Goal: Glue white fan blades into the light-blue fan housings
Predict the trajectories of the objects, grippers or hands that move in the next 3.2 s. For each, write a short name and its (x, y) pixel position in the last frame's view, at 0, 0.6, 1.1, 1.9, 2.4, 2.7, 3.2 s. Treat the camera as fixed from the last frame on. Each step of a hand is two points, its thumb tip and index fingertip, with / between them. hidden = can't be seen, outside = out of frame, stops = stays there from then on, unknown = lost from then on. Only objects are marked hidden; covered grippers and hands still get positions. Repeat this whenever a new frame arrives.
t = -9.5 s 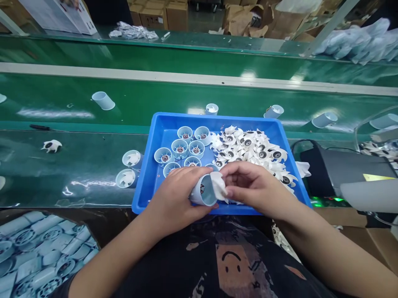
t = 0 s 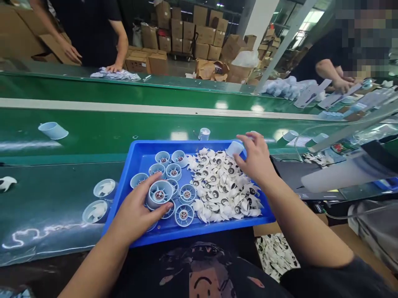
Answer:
light-blue fan housing: (160, 194) (164, 197) (158, 198) (171, 207) (176, 205) (148, 133) (178, 138)
white fan blade: hidden hidden (187, 158) (173, 206) (176, 203) (148, 130) hidden
left hand: (169, 200)/(162, 175) (167, 206)/(165, 183) (167, 205)/(159, 180) (179, 209)/(177, 194) (186, 210)/(180, 186) (157, 140)/(150, 120) (199, 135)/(201, 127)
right hand: (233, 156)/(233, 140) (186, 171)/(190, 166) (186, 168)/(189, 164) (177, 210)/(172, 203) (191, 232)/(182, 201) (231, 208)/(223, 198) (239, 207)/(234, 199)

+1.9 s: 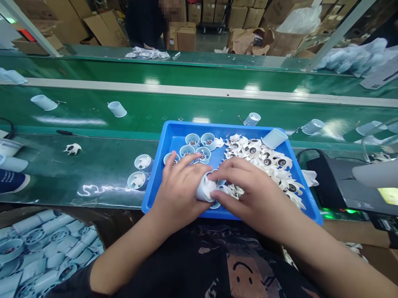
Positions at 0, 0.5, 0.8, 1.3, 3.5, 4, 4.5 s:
light-blue fan housing: (206, 187) (212, 186) (180, 111) (209, 119) (242, 118) stops
light-blue fan housing: (274, 138) (274, 138) (274, 138) (274, 138) (308, 212) (261, 186) (201, 162)
white fan blade: (210, 186) (211, 184) (181, 108) hidden hidden hidden hidden
white glue dispenser with green cap: (378, 175) (378, 175) (378, 175) (378, 175) hidden hidden outside
left hand: (213, 190)/(212, 176) (219, 193)/(215, 168) (189, 119)/(183, 98) (232, 118)/(235, 108) (329, 228)/(329, 204) (263, 205)/(267, 170) (212, 178)/(200, 147)
right hand: (213, 191)/(209, 184) (226, 215)/(219, 184) (275, 201)/(266, 189) (282, 201)/(276, 191) unknown

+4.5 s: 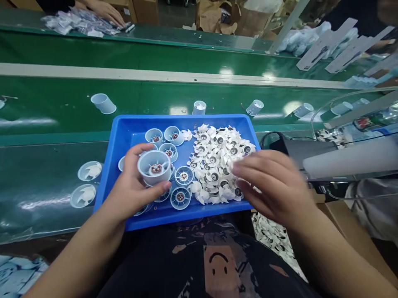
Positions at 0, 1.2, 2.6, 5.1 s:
light-blue fan housing: (154, 168) (177, 196) (153, 100) (191, 104)
left hand: (170, 182)/(154, 149) (188, 208)/(185, 179) (164, 99)/(159, 86) (268, 234)/(267, 206)

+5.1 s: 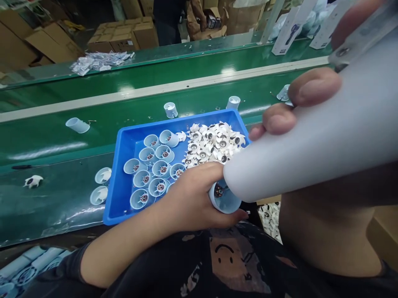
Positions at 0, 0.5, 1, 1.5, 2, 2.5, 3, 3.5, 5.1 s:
light-blue fan housing: (225, 195) (206, 183) (151, 168) (156, 176) (157, 176) (166, 186) (176, 188) (170, 189) (159, 117)
white fan blade: hidden hidden hidden hidden (236, 155) (182, 168) (168, 187) (161, 190) hidden
left hand: (240, 211)/(238, 186) (214, 199)/(211, 164) (164, 169)/(155, 159) (164, 177)/(158, 164) (163, 181)/(154, 163) (166, 193)/(161, 170) (176, 190)/(174, 178) (171, 185)/(168, 173) (163, 110)/(160, 105)

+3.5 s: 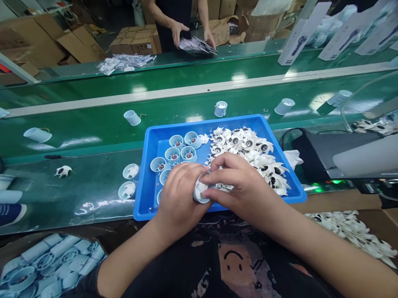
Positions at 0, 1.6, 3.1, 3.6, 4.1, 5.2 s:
white glue dispenser with green cap: (370, 157) (370, 157) outside outside outside outside
light-blue fan housing: (202, 190) (181, 118) (212, 115) stops
light-blue fan housing: hidden hidden (267, 211) (253, 203) (193, 175) (214, 190)
left hand: (210, 186)/(210, 173) (188, 112)/(184, 106) (290, 233)/(282, 201) (261, 223)/(263, 176) (206, 179)/(198, 160) (224, 199)/(223, 175)
right hand: (203, 189)/(199, 183) (264, 192)/(256, 189) unknown

